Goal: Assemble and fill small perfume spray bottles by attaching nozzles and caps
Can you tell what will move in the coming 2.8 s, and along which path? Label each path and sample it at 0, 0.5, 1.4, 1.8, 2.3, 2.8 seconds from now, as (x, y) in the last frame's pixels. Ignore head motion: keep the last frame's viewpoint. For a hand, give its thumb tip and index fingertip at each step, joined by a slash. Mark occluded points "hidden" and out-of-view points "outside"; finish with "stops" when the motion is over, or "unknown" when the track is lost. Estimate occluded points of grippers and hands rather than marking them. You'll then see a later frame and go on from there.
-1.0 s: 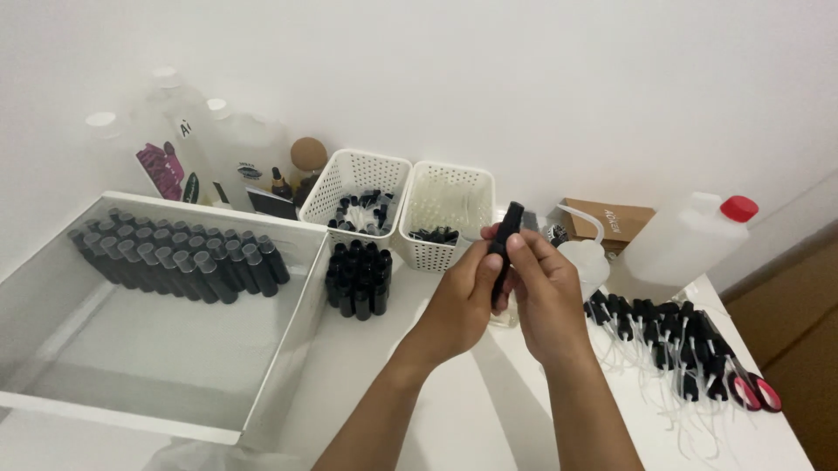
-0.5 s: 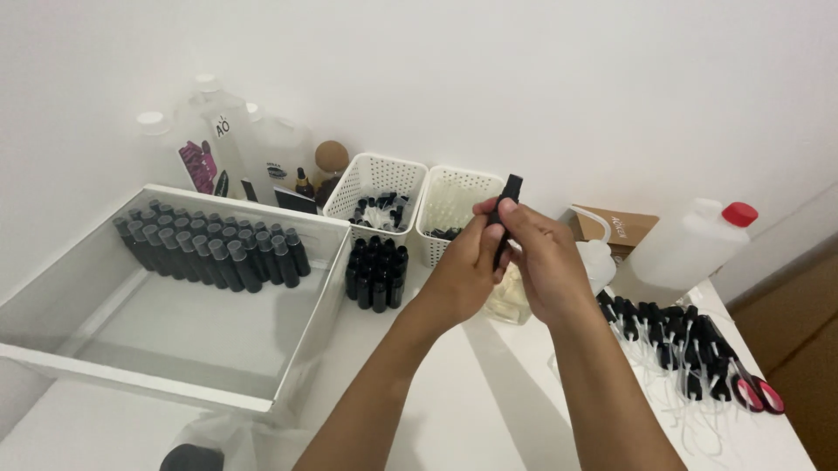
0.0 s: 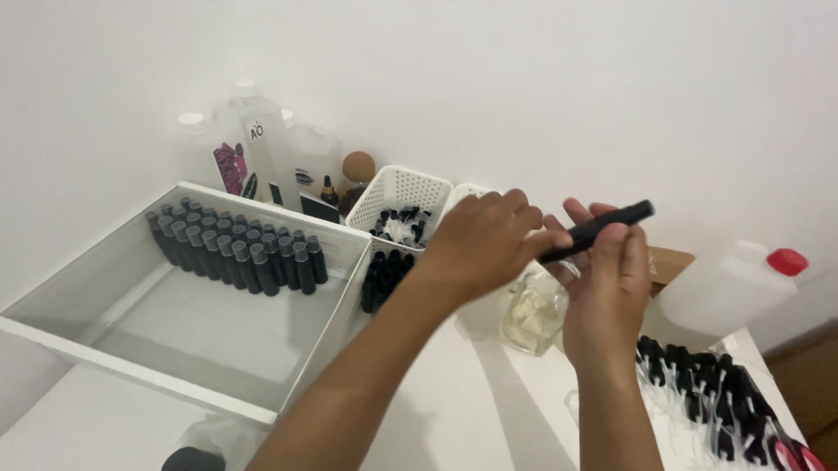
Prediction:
small black spray bottle: (596, 232) (582, 222) (529, 225) (548, 270) (562, 281) (478, 250)
small clear plastic cap: hidden hidden (505, 183) (547, 232) (586, 256) (475, 224)
left hand: (557, 224)/(525, 223) (404, 202)/(409, 196) (503, 195)/(510, 165) (550, 258)/(561, 214) (560, 280)/(560, 245) (490, 245)/(489, 218)
right hand: (622, 223)/(598, 206) (585, 243)/(584, 207) (539, 252)/(533, 212) (583, 227)/(524, 266) (595, 236)/(558, 276) (621, 233)/(532, 236)

